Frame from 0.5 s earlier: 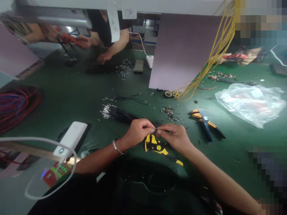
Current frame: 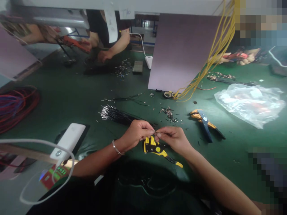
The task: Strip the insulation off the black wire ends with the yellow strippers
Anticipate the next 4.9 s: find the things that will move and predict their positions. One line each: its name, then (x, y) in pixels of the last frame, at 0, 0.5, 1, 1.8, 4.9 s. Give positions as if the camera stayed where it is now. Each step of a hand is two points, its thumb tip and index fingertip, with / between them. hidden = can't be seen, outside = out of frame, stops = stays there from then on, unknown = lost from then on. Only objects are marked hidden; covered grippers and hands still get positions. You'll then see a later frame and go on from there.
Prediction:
left hand: (155, 132)/(154, 133) (156, 133)/(154, 134) (156, 130)/(158, 128) (154, 135)/(155, 137) (154, 130)/(154, 131)
right hand: (157, 134)/(156, 138) (159, 136)/(158, 135) (160, 131)/(159, 131) (157, 136)/(157, 140) unknown

